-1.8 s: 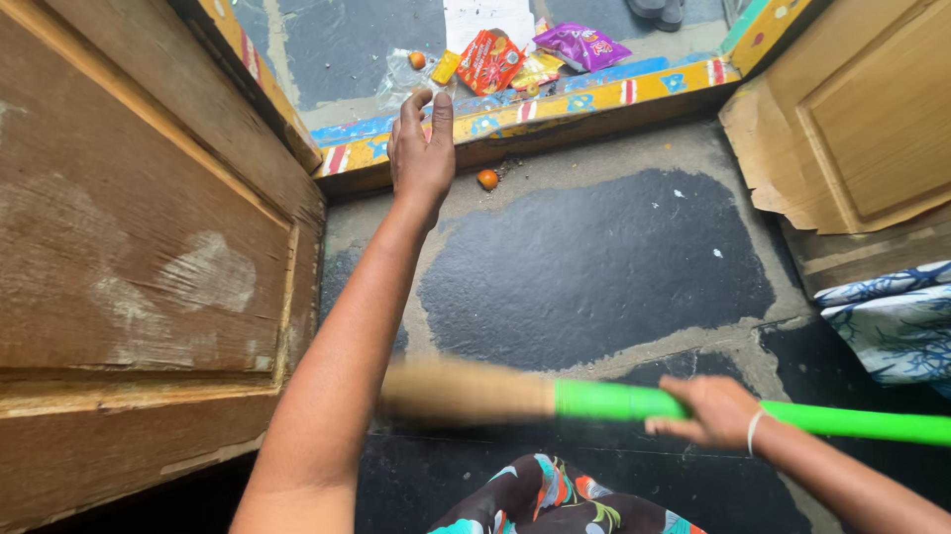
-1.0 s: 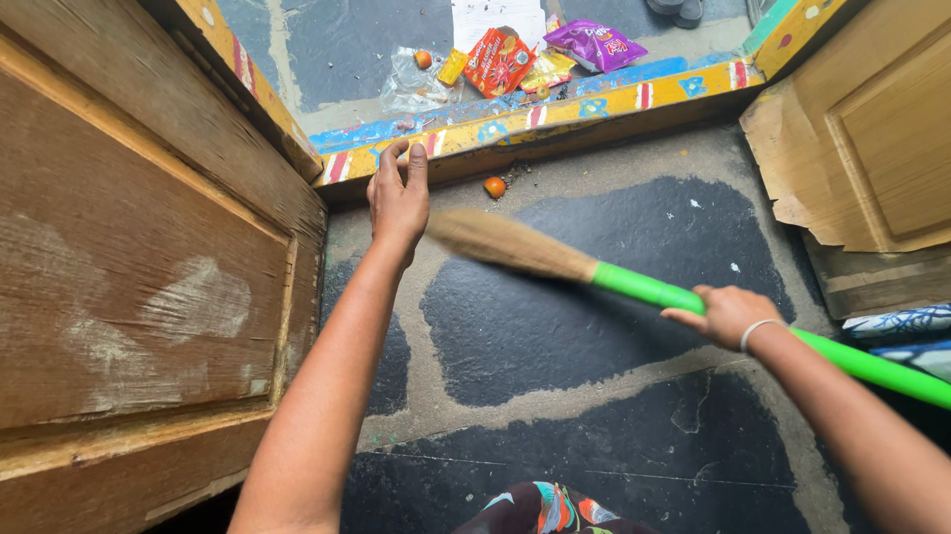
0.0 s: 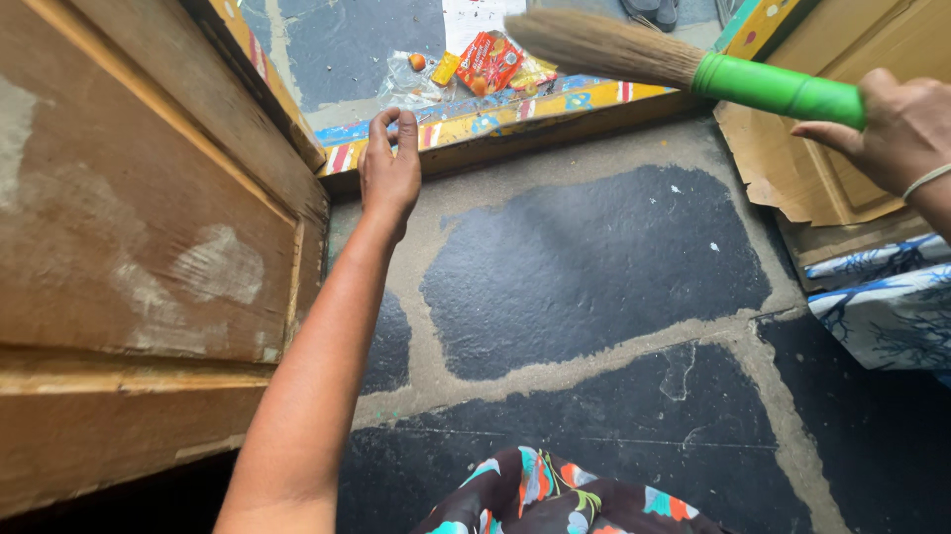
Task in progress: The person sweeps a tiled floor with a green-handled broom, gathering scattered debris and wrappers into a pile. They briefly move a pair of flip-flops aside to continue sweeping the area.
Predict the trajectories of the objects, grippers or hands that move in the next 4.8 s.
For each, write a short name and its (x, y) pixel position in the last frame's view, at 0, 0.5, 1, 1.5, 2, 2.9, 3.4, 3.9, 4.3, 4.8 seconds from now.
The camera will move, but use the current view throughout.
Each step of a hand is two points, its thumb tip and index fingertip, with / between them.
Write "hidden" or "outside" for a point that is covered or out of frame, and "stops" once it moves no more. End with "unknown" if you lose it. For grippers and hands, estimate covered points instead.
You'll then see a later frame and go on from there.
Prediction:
green-handled grass broom: (817, 98) (712, 217) (708, 193) (663, 401) (657, 323) (828, 82) (792, 156) (790, 277) (694, 286) (594, 378)
small orange tomato: (478, 86) (463, 60) stops
purple snack packet: (594, 36) (594, 36) (594, 36) (594, 36) (594, 36) (594, 36) (572, 34) (590, 29) stops
left hand: (407, 114)/(395, 113) (398, 109)/(387, 105) (419, 119)/(408, 115) (385, 97)/(383, 100) (393, 116)/(386, 120) (406, 118)/(398, 121) (408, 119)/(400, 121) (449, 123)/(441, 124) (469, 123)/(457, 121) (482, 123)/(466, 124)
right hand: (802, 141)/(880, 130) (697, 230)/(728, 252) (693, 204)/(726, 213) (667, 429)/(675, 391) (636, 342)/(655, 319) (812, 111)/(887, 99) (764, 176)/(819, 177) (767, 273)/(780, 293) (680, 286)/(685, 302) (570, 389)/(582, 370)

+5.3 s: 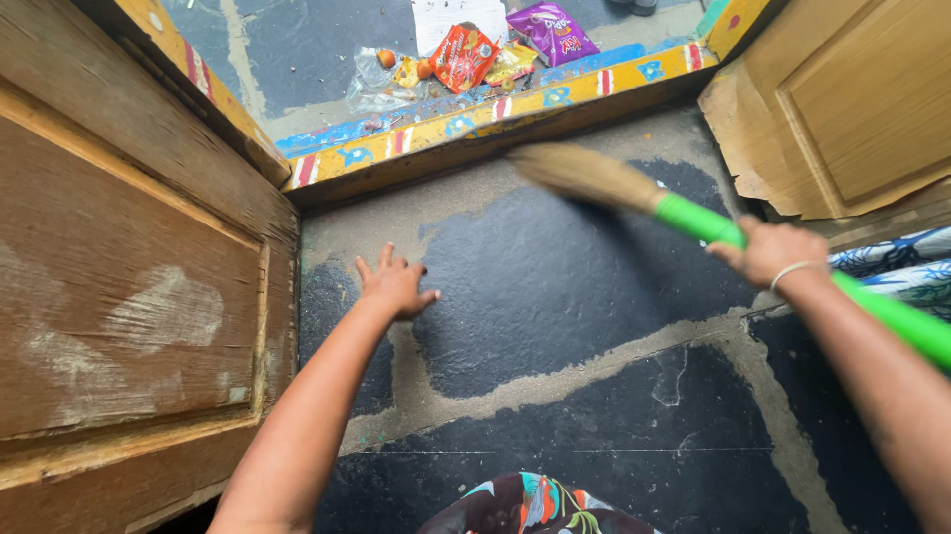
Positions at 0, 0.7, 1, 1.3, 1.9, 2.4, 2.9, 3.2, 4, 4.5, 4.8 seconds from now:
green-handled grass broom: (736, 237) (583, 325) (564, 271) (654, 217) (777, 204) (654, 255) (624, 310) (649, 278) (757, 233) (685, 243) (629, 301)
left hand: (438, 296)/(423, 271) (316, 178)/(285, 143) (310, 180)/(278, 139) (320, 181)/(287, 137) (369, 181)/(338, 132) (384, 181)/(357, 131) (381, 177)/(355, 127) (373, 186)/(348, 135) (378, 194)/(357, 140) stops
right hand: (708, 248)/(741, 229) (552, 351)/(552, 312) (510, 274)/(531, 255) (624, 230)/(651, 212) (755, 222)/(788, 208) (629, 265)/(652, 249) (600, 325)/(612, 290) (617, 283)/(637, 255) (729, 236)/(761, 233) (675, 245)/(667, 246) (610, 313)/(610, 288)

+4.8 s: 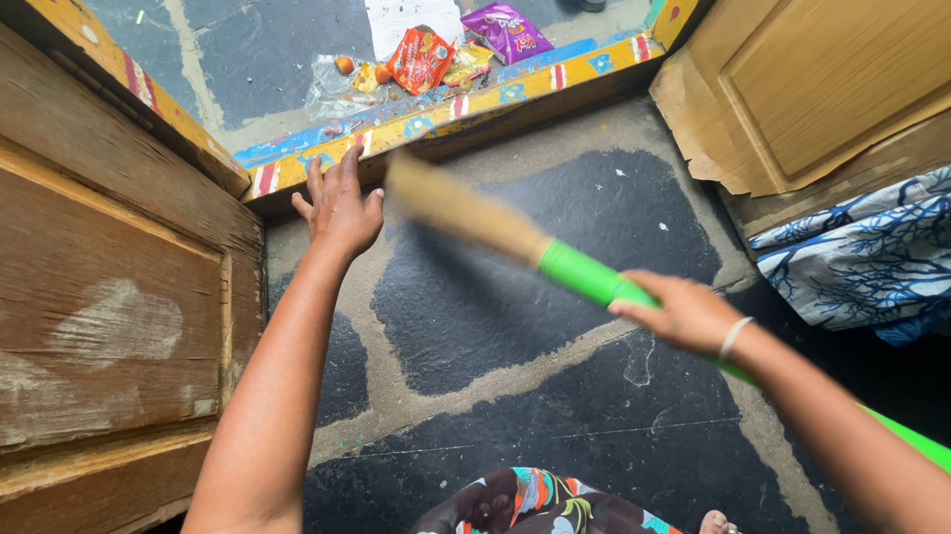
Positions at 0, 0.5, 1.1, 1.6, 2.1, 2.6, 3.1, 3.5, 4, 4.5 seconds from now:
green-handled grass broom: (636, 300) (747, 209) (709, 267) (663, 267) (562, 255) (646, 88) outside outside (430, 5) (395, 10)
left hand: (380, 196)/(355, 147) (378, 202)/(355, 152) (377, 200)/(354, 150) (375, 193)/(351, 143) (361, 194)/(336, 142) (351, 178)/(318, 136) (291, 104)/(261, 59) (257, 45)/outside (250, 24)/outside (228, 14)/outside
right hand: (617, 314)/(616, 287) (717, 226)/(743, 198) (689, 271)/(698, 273) (652, 253)/(642, 267) (526, 235)/(541, 225) (621, 122)/(648, 87) (509, 12)/outside outside (393, 32)/(387, 20) (372, 27)/(371, 19)

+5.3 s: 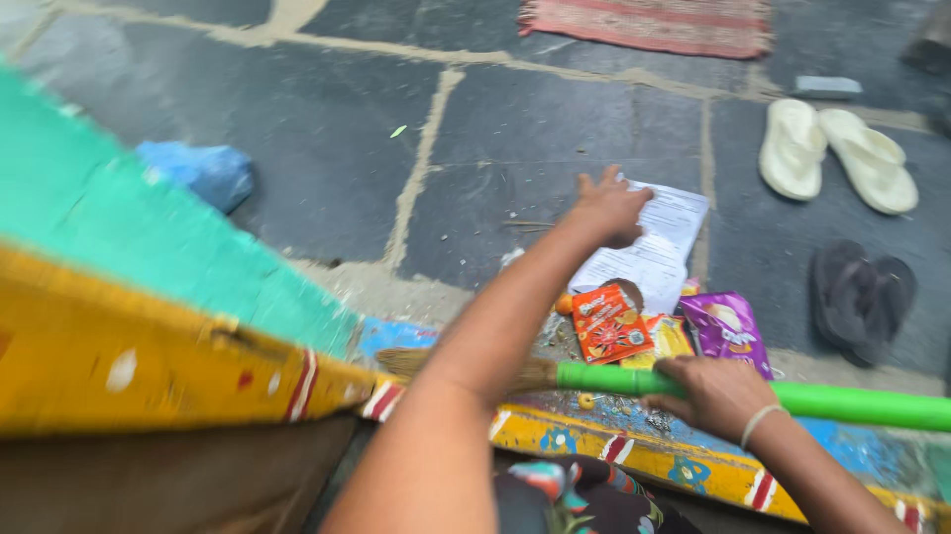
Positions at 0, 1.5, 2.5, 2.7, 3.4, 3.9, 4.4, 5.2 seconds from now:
green-handled grass broom: (676, 386) (660, 290) (566, 290) (534, 306) (429, 295) (535, 209) (543, 222) (699, 243)
left hand: (641, 235)/(651, 194) (436, 315)/(393, 299) (475, 356)/(401, 333) (480, 367)/(405, 332) (474, 373)/(404, 333) (478, 379)/(409, 337) (483, 381)/(411, 342) (514, 198)/(480, 170)
right hand: (647, 402)/(658, 365) (638, 310)/(642, 295) (535, 303)/(549, 293) (498, 314)/(511, 297) (402, 298)/(420, 287) (511, 230)/(530, 215) (527, 254)/(540, 229) (686, 268)/(686, 239)

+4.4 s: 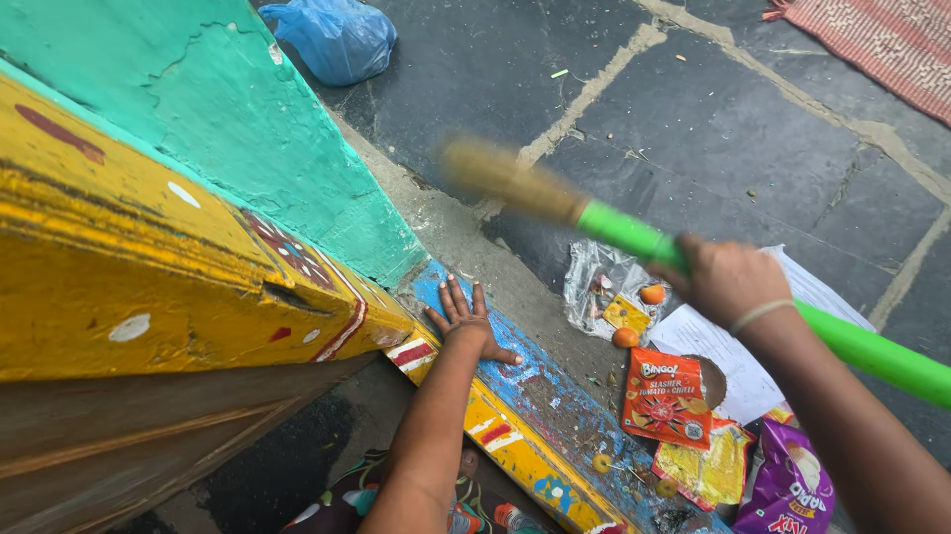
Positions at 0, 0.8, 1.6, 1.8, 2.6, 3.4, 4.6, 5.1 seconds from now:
green-handled grass broom: (691, 258) (870, 400) outside outside (918, 370) (841, 469) (906, 461) (756, 401)
red-orange snack packet: (667, 398) (667, 398) (667, 398) (667, 398) (667, 398) (657, 288) (689, 266) (705, 231)
yellow and white wrapper: (704, 464) (704, 464) (704, 464) (704, 464) (667, 419) (698, 271) (676, 298) (672, 270)
small yellow ring-shaped scrap: (602, 463) (602, 463) (602, 463) (602, 463) (602, 463) (602, 463) (537, 126) (525, 116)
left hand: (517, 364)/(473, 282) (683, 218)/(666, 162) (896, 423)/outside (821, 390)/(874, 317) (666, 324)/(678, 249) (631, 285)/(633, 207) (655, 265)/(669, 182) (551, 234)/(610, 160)
right hand: (650, 281)/(681, 261) (832, 418)/(853, 383) unknown

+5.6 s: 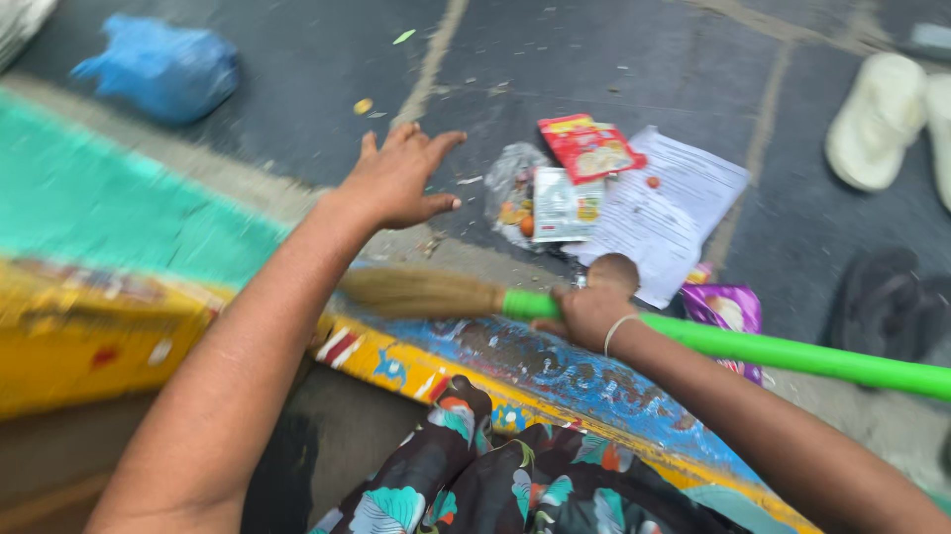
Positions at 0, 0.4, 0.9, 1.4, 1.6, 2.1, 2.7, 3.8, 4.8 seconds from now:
green-handled grass broom: (632, 325) (754, 339) outside (760, 197) (692, 159) (633, 304) (576, 307) (460, 267) (635, 303)
left hand: (454, 208)/(458, 132) (507, 181)/(523, 118) (515, 186)/(537, 123) (456, 195)/(470, 127) (434, 200)/(442, 129) (428, 177)/(428, 100) (446, 164)/(438, 87) (450, 214)/(454, 164) (434, 228)/(432, 187)
right hand: (532, 331)/(559, 306) (673, 350)/(699, 318) outside (752, 212)/(752, 216) (685, 167)/(679, 174) (592, 335)/(597, 305) (521, 318)/(546, 294) (404, 246)/(418, 220) (585, 306)/(606, 284)

